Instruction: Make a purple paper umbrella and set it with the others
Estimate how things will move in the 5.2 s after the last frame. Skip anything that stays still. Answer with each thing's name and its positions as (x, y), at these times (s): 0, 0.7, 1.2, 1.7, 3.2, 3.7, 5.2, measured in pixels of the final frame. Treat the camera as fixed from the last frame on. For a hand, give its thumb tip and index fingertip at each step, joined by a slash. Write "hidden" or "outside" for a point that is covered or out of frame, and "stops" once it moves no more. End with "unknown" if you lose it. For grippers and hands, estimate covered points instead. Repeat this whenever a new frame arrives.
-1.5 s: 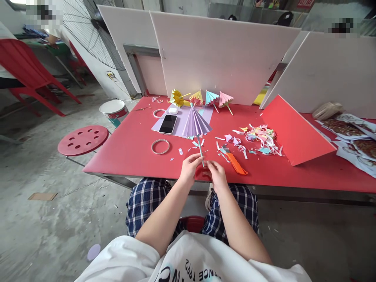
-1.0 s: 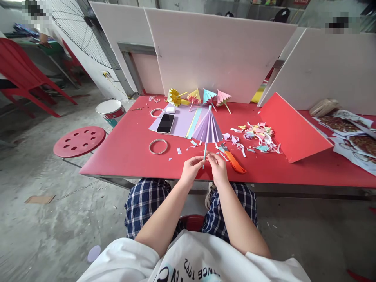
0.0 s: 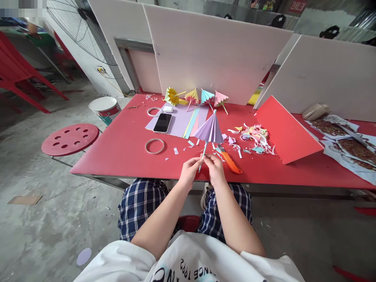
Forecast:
purple paper umbrella: (210, 131) (206, 132) (178, 143) hidden (180, 168) stops
orange utility knife: (230, 162) (230, 162) (230, 162) (230, 162) (211, 169) (211, 170) (210, 173)
left hand: (203, 160)/(204, 160) (202, 159)/(203, 160) (210, 160)/(213, 165) (203, 155)/(199, 152) (203, 163)/(199, 166) stops
right hand: (204, 156)/(202, 155) (202, 156)/(200, 155) (207, 152)/(204, 153) (207, 153)/(201, 155) (210, 174)/(209, 163) (210, 176)/(208, 164) (211, 182)/(209, 170)

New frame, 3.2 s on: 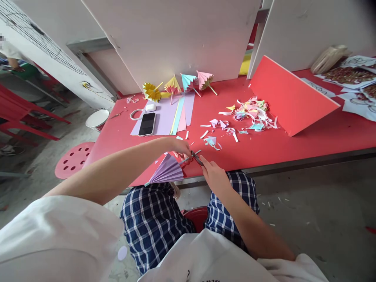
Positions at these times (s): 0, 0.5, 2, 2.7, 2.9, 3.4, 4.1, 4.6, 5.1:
right hand: (203, 168)/(201, 156) (204, 170)/(201, 158) (206, 177)/(202, 163) (208, 183)/(203, 167) (208, 184)/(203, 169) (208, 180)/(203, 165) (208, 181)/(202, 165) (211, 187)/(204, 169) (209, 176)/(206, 164)

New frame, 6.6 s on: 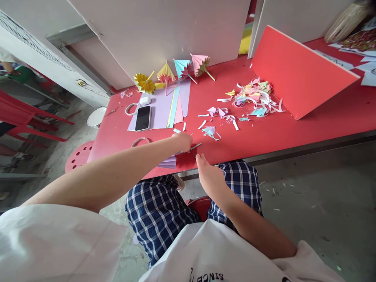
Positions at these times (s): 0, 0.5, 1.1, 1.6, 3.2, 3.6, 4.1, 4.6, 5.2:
purple paper umbrella: (169, 162) (167, 162) (152, 130) (152, 129) (154, 127) (156, 126) (149, 117) (185, 105) (206, 100)
orange utility knife: (197, 155) (207, 165) (242, 136) (228, 132) stops
left hand: (189, 151)/(187, 147) (192, 146)/(191, 141) (188, 137)/(187, 140) (190, 137)/(192, 141) (196, 136)/(197, 143) (190, 138)/(196, 143) (203, 126)/(201, 131) (210, 127)/(215, 129) (196, 160)/(194, 147)
right hand: (206, 171)/(199, 156) (214, 170)/(207, 157) (209, 131)/(206, 125) (200, 136)/(198, 138) (209, 135)/(207, 140) (205, 137)/(207, 142) (236, 114)/(231, 114) (216, 127)/(206, 138) (199, 131)/(195, 137)

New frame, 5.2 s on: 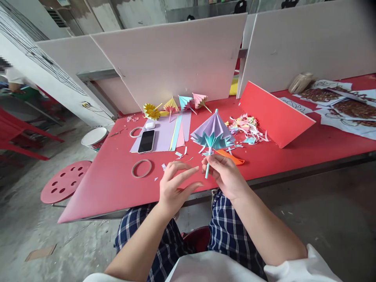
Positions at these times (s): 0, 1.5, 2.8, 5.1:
purple paper umbrella: (213, 134) (187, 130) (184, 126) (200, 113)
left hand: (203, 182)/(203, 170) (182, 151)/(187, 152) (184, 155)/(188, 157) (182, 159)/(189, 157)
right hand: (208, 157)/(204, 162) (184, 143)/(183, 143) (182, 133)/(181, 134) (195, 126)/(195, 126)

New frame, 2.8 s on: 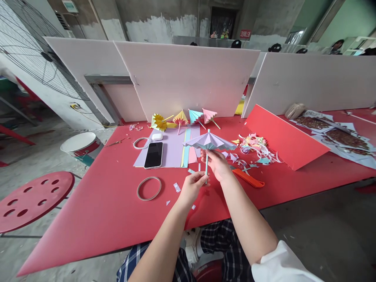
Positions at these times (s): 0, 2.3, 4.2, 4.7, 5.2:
purple paper umbrella: (209, 143) (216, 130) (177, 157) (177, 162) (178, 166)
left hand: (209, 175)/(210, 177) (203, 179)/(208, 176) (167, 152)/(166, 145) (163, 152)/(170, 150) unknown
right hand: (207, 150)/(204, 151) (211, 142)/(209, 142) (196, 157)/(193, 155) (200, 160)/(194, 159) (196, 165)/(193, 159)

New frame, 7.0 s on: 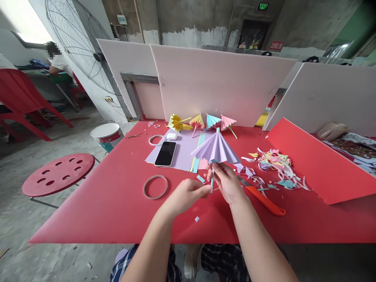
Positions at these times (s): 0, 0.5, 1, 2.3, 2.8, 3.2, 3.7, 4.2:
purple paper umbrella: (216, 149) (185, 177) (179, 178) (184, 173) (220, 139) (212, 134) (209, 132) hidden
left hand: (210, 187)/(208, 198) (178, 161)/(186, 160) (172, 160)/(174, 164) (181, 159)/(182, 156) (165, 155)/(170, 150) (162, 155)/(167, 151) (161, 155)/(167, 151) (172, 160)/(181, 159)
right hand: (215, 164)/(210, 169) (193, 182)/(195, 191) (199, 187)/(199, 195) (198, 193)/(198, 196) (227, 156)/(228, 158) (215, 144)/(217, 147) (219, 138)/(223, 139) unknown

